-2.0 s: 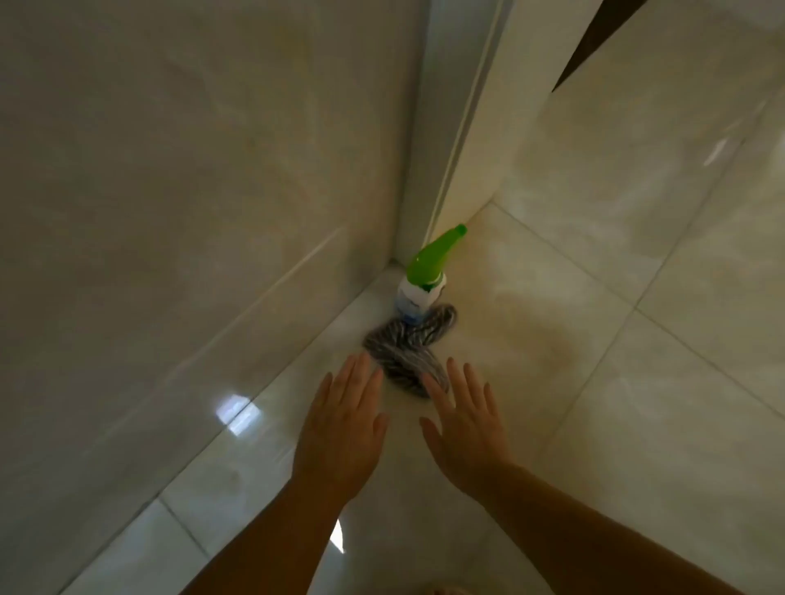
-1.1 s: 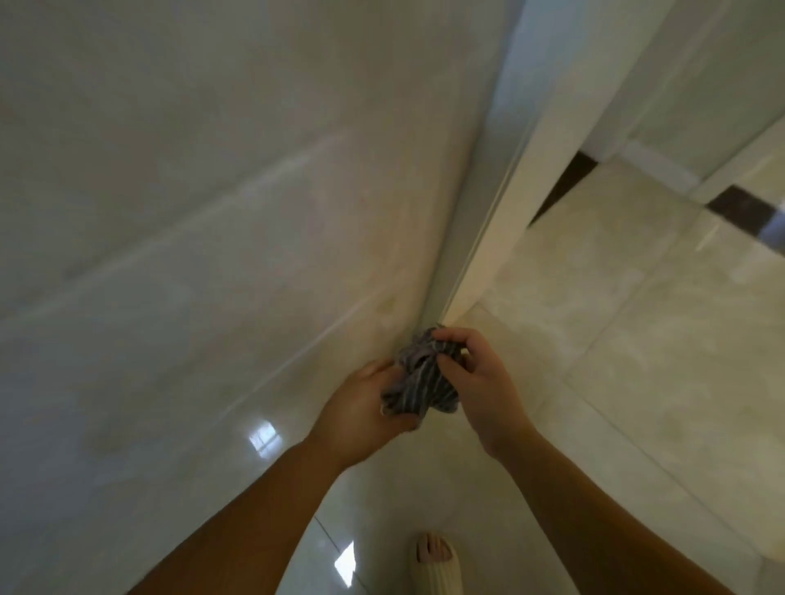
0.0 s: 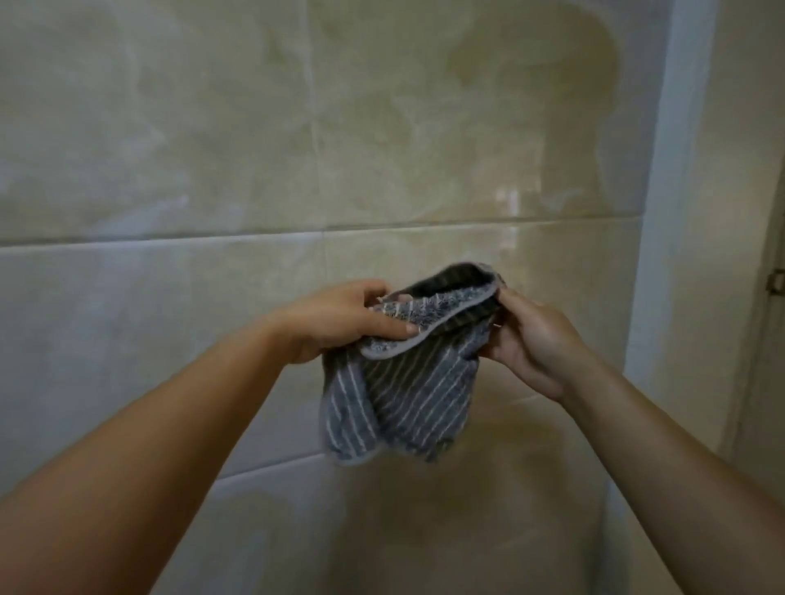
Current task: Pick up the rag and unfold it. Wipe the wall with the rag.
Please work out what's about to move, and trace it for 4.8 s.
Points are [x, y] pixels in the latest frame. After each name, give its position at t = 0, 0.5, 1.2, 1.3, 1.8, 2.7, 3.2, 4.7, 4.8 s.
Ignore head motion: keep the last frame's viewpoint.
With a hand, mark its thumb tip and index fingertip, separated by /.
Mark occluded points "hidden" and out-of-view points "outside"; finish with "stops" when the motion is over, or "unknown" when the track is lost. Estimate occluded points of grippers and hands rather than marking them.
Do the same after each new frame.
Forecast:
gray striped rag: [411, 366] [353, 337] [298, 270] [299, 270] [334, 237] [397, 69] [400, 46] outside [364, 25]
left hand: [416, 331]/[408, 322] [329, 287]/[323, 271] [269, 203]/[282, 149] [244, 202]/[265, 151] [189, 153]/[199, 164] outside outside outside [360, 20]/outside
right hand: [487, 283]/[459, 292] [398, 240]/[390, 243] [339, 293]/[298, 320] [349, 285]/[328, 294] [443, 143]/[429, 134] outside outside outside [388, 1]/outside

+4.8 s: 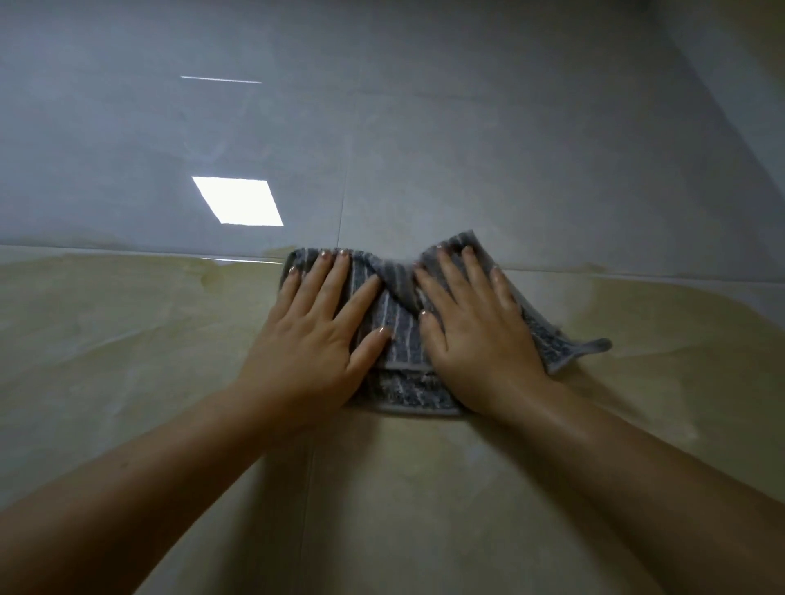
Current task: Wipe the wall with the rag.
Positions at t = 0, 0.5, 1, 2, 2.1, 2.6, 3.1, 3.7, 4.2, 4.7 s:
gray striped rag: [405, 325] [408, 300] [516, 290] [686, 315] [719, 356] [751, 325] [777, 352] [748, 373] [714, 480] [601, 412]
left hand: [385, 329]/[375, 262] [404, 290]/[385, 233] [513, 282]/[483, 226] [694, 312]/[652, 255] [732, 361]/[682, 294] [763, 328]/[719, 268] outside/[740, 293] [754, 367]/[703, 301] [710, 485]/[656, 399] [584, 417]/[553, 338]
right hand: [422, 307]/[421, 254] [435, 279]/[443, 229] [535, 274]/[548, 227] [719, 295]/[727, 255] [740, 338]/[737, 288] [762, 310]/[773, 268] outside [782, 373]/[780, 320] [747, 468]/[746, 400] [626, 396]/[648, 339]

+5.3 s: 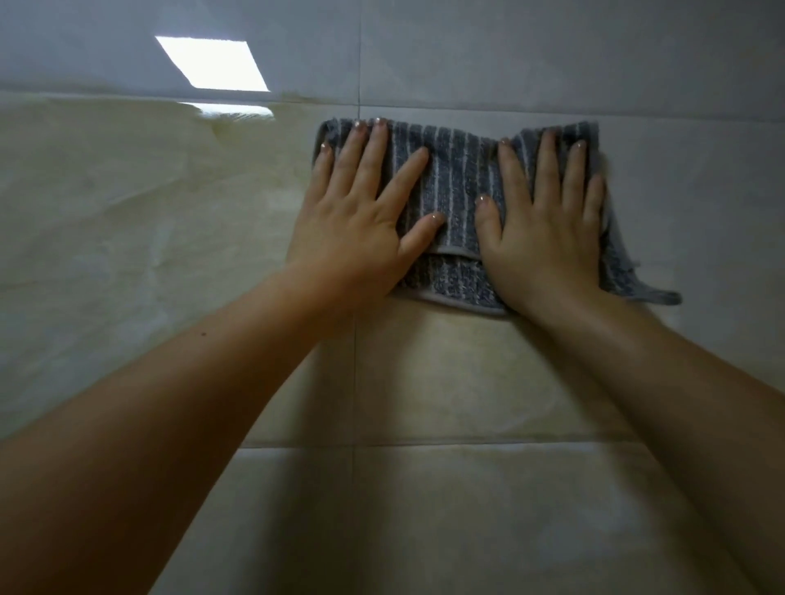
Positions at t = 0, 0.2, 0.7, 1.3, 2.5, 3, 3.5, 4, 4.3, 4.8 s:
gray striped rag: [457, 215] [437, 246] [445, 261] [438, 359] outside outside [581, 370] [374, 373] [301, 317] [255, 242]
left hand: [436, 216]/[416, 144] [408, 249]/[389, 178] [422, 259]/[401, 191] [427, 373]/[395, 298] outside outside/[777, 306] [562, 386]/[535, 302] [339, 382]/[326, 300] [270, 318]/[258, 240] [213, 233]/[206, 157]
right hand: [485, 199]/[512, 141] [462, 238]/[482, 179] [469, 248]/[487, 190] [456, 345]/[457, 278] outside outside [616, 352]/[653, 295] [390, 352]/[425, 289] [317, 303]/[341, 235] [280, 211]/[312, 148]

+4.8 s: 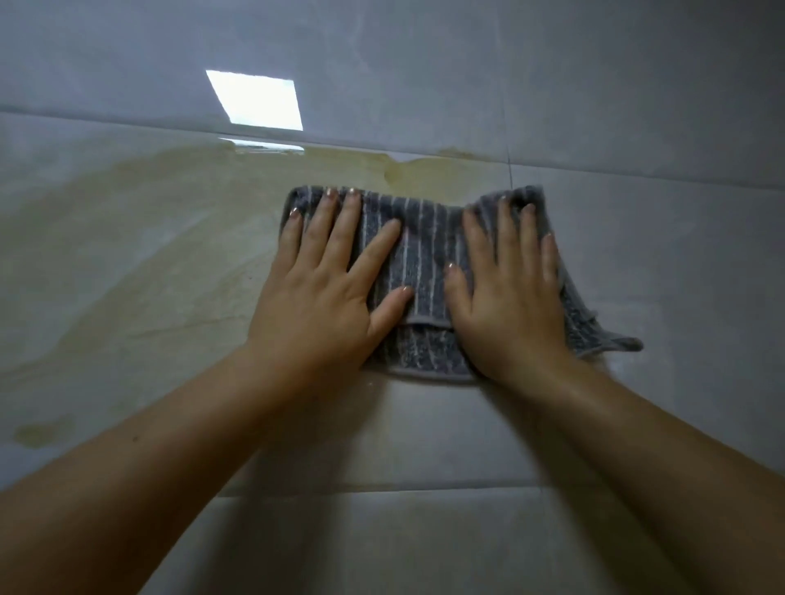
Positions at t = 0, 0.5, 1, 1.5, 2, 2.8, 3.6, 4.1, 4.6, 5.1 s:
gray striped rag: [426, 285] [371, 255] [331, 218] [399, 211] [265, 186] [117, 185] [34, 207] outside outside [109, 258]
left hand: [405, 277]/[387, 204] [349, 247]/[336, 175] [321, 218]/[310, 151] [375, 193]/[359, 126] [219, 163]/[216, 97] [64, 164]/[63, 96] outside outside outside [44, 245]/[32, 172]
right hand: [454, 257]/[476, 200] [385, 242]/[400, 180] [347, 209]/[358, 151] [417, 191]/[434, 132] [278, 160]/[311, 106] [126, 170]/[166, 114] [35, 180]/[78, 120] outside/[18, 100] outside [124, 238]/[149, 174]

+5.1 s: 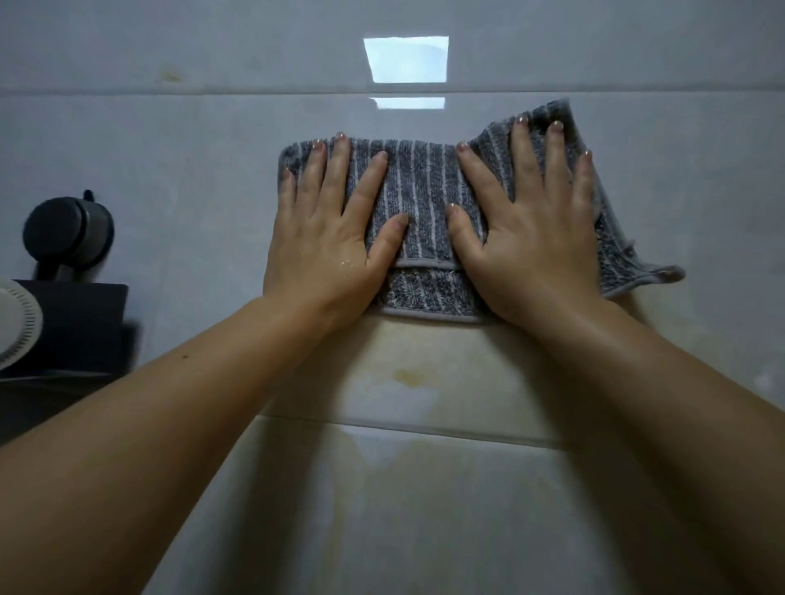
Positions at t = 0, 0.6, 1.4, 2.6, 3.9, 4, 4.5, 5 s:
gray striped rag: [433, 224] [654, 232] [579, 314] [338, 367] outside [715, 478] [413, 456] [223, 495]
left hand: [395, 213]/[373, 147] [631, 217]/[603, 141] [529, 301]/[513, 226] [308, 360]/[289, 287] [713, 445]/[687, 354] [654, 453]/[634, 366] [356, 437]/[349, 359] [177, 487]/[169, 409]
right hand: [457, 205]/[471, 141] [696, 217]/[713, 149] [610, 300]/[643, 236] [362, 355]/[374, 287] outside [744, 462]/[783, 389] [431, 436]/[466, 366] [247, 473]/[267, 399]

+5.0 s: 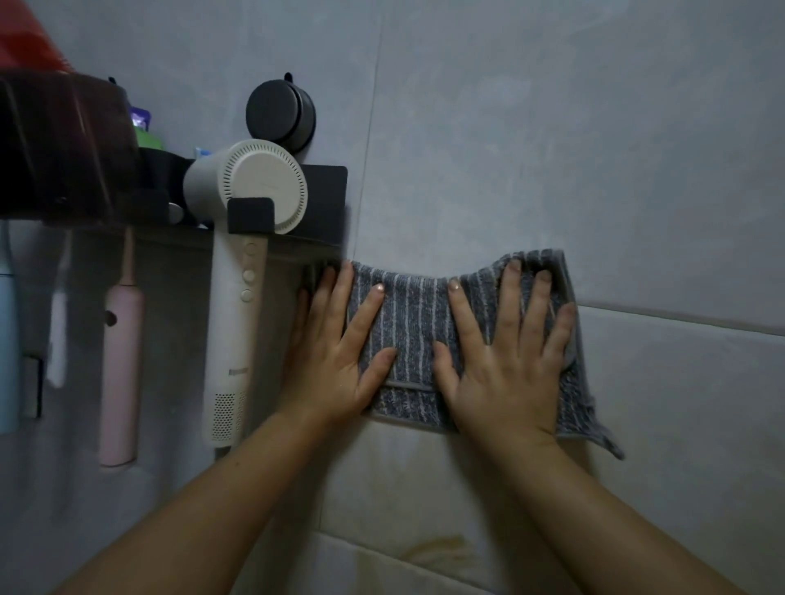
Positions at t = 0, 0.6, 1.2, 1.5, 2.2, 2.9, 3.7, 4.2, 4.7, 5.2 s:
gray striped rag: [426, 350] [397, 363] [392, 512] [506, 412] [672, 395] outside outside outside [533, 515] [371, 488]
left hand: [387, 341]/[370, 282] [364, 361]/[344, 305] [369, 497]/[349, 443] [474, 400]/[455, 337] [623, 382]/[607, 311] outside/[784, 354] outside [746, 544]/[754, 478] [484, 495]/[490, 439] [345, 472]/[343, 423]
right hand: [445, 335]/[462, 277] [419, 353]/[432, 295] [410, 514]/[407, 461] [533, 397]/[548, 339] [700, 397]/[731, 335] outside outside outside [550, 508]/[586, 467] [391, 486]/[408, 439]

